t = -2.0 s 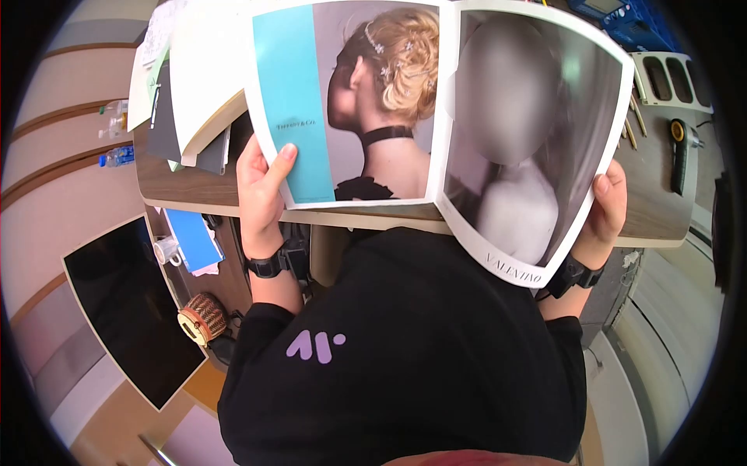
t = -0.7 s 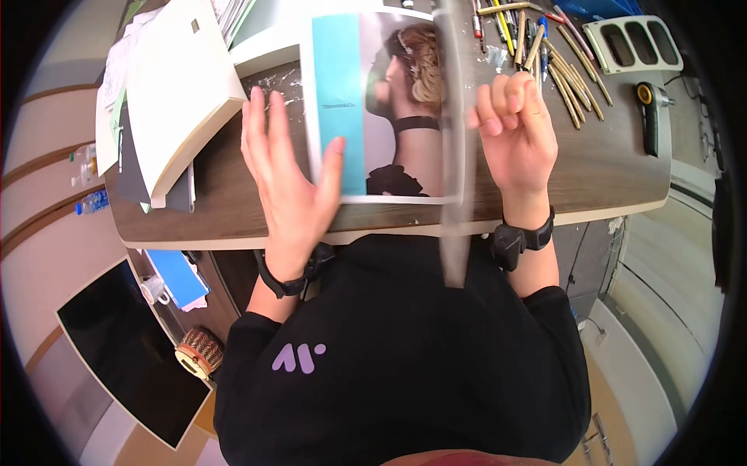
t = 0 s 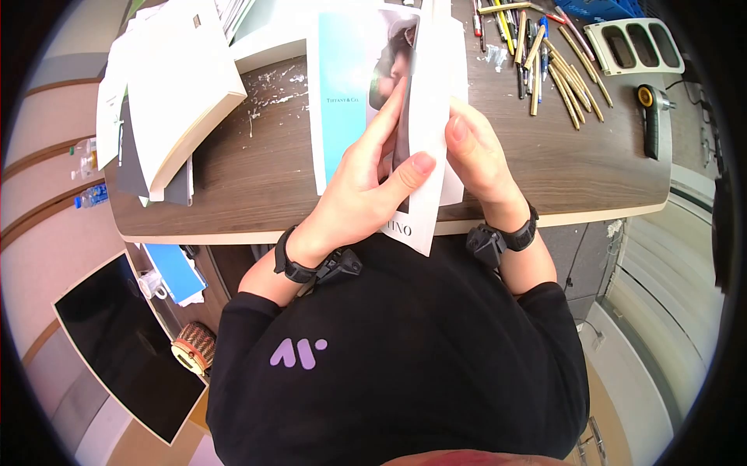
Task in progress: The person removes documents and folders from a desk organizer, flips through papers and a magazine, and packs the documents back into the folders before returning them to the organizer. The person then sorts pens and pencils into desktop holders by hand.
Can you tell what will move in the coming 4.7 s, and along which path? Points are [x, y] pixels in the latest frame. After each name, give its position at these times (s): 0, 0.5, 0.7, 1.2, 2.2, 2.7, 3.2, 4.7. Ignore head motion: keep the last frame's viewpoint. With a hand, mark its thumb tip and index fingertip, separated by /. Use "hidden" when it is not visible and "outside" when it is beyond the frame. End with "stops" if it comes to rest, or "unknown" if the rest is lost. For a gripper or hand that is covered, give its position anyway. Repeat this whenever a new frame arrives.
fashion magazine: [409, 116] [443, 116] [457, 117] [469, 115] [436, 80] [416, 72] [468, 44] hidden
left hand: [435, 160]/[403, 80] [318, 115]/[351, 109] [332, 130]/[343, 138] [319, 117]/[304, 109] [331, 151]/[330, 104] [346, 183]/[341, 136] [434, 180]/[378, 51] [354, 102]/[381, 101]
right hand: [439, 117]/[401, 111] [556, 118]/[526, 100] [594, 130]/[568, 126] [603, 142]/[583, 147] [554, 131]/[536, 150] [488, 182]/[453, 114] [549, 172]/[517, 112] unknown

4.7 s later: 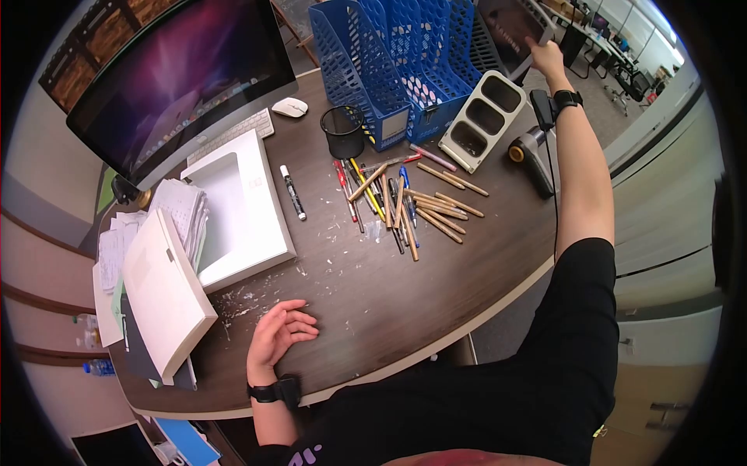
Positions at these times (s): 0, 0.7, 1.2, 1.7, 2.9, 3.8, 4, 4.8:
fashion magazine: [511, 29] [498, 43] [498, 43] [498, 43] [498, 43] hidden hidden hidden
thick white book: [166, 291] [166, 291] [166, 291] [167, 305] [267, 260] [524, 6] [497, 11] [476, 22]
left hand: [283, 311]/[302, 303] [283, 311]/[302, 303] [293, 325]/[306, 319] [220, 372]/[230, 363] [248, 357]/[235, 328] [248, 338]/[264, 325] stops
right hand: [527, 35]/[532, 42] [536, 66]/[530, 58] [277, 295]/[272, 288] [184, 317]/[198, 315] [330, 285]/[322, 253] [529, 12]/[538, 16] [503, 25]/[514, 29] [490, 46]/[495, 44]

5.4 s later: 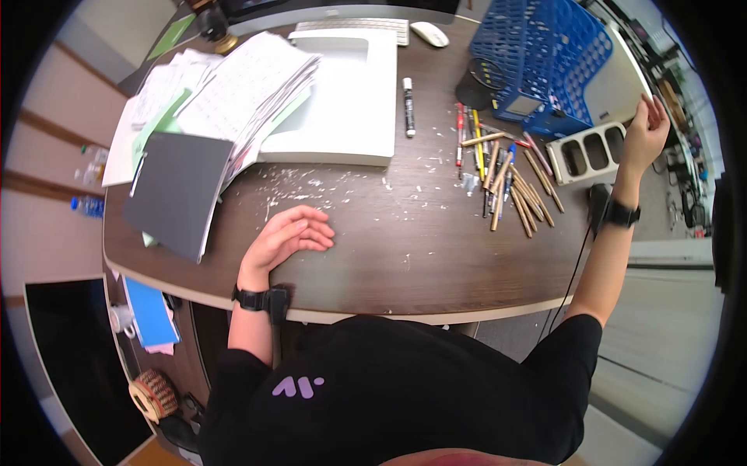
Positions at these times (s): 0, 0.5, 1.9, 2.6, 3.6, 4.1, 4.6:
dark gray clipboard folder: [177, 192] [177, 192] [174, 194] [341, 152] [354, 199] [298, 175] [301, 194]
left hand: [306, 221]/[325, 217] [303, 222]/[322, 218] [166, 262]/[176, 250] [287, 247]/[294, 228] [348, 341]/[328, 223] [195, 255]/[182, 228] [261, 231]/[261, 221]
right hand: [640, 100]/[646, 96] [316, 89]/[332, 58] [299, 96]/[313, 69] [435, 202]/[429, 157] [361, 278]/[357, 207] [390, 246]/[390, 222] [370, 297]/[358, 274]

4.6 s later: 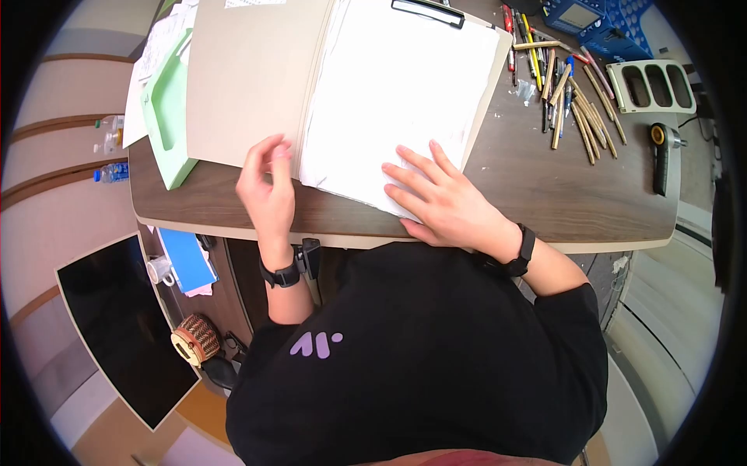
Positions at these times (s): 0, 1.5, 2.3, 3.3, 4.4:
bunch of white printed sheets: [399, 105] [482, 50] [481, 95] [515, 59] [500, 20]
paper stack with colorful handwriting: hidden [389, 137] [389, 137] [389, 137] [423, 128]
left hand: [277, 149]/[278, 139] [313, 151]/[311, 137] [440, 205]/[437, 130] [390, 133]/[384, 104] [372, 171]/[353, 189]
right hand: [411, 219]/[397, 191] [586, 40]/[554, 22] [559, 105]/[534, 97] [571, 73]/[569, 58] outside

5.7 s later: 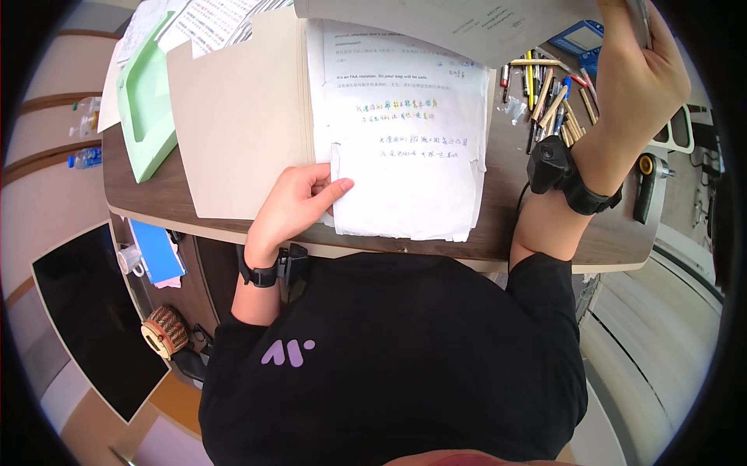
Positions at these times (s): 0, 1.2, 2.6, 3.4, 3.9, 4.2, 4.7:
left hand: [348, 183]/[343, 189] [347, 179]/[340, 193] [335, 189]/[334, 198] [332, 188]/[331, 197] [332, 188]/[330, 196] [338, 189]/[337, 195] [349, 187]/[342, 195]

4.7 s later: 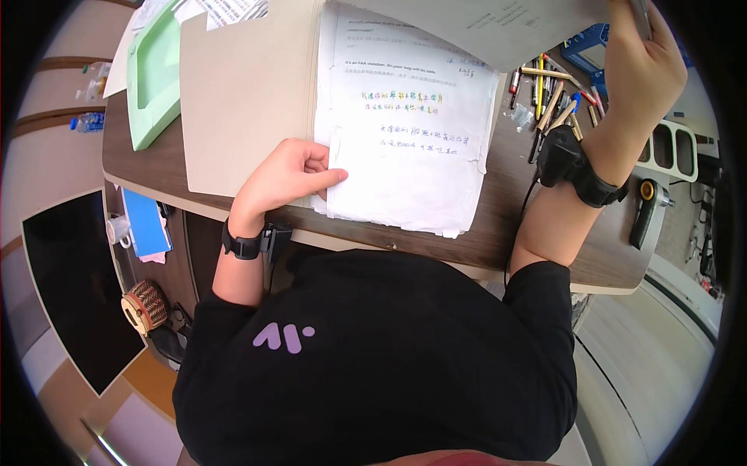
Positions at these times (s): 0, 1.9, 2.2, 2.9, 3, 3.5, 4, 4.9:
bunch of white printed sheets: [502, 26] [492, 32] [496, 33] [499, 40] [498, 41] [494, 42] [494, 45] [505, 41]
left hand: [343, 174]/[336, 181] [325, 159]/[331, 173] [323, 166]/[330, 175] [323, 174]/[334, 172] [323, 176]/[338, 168] [322, 175]/[336, 166] [318, 176]/[337, 158] [332, 169]/[341, 166]

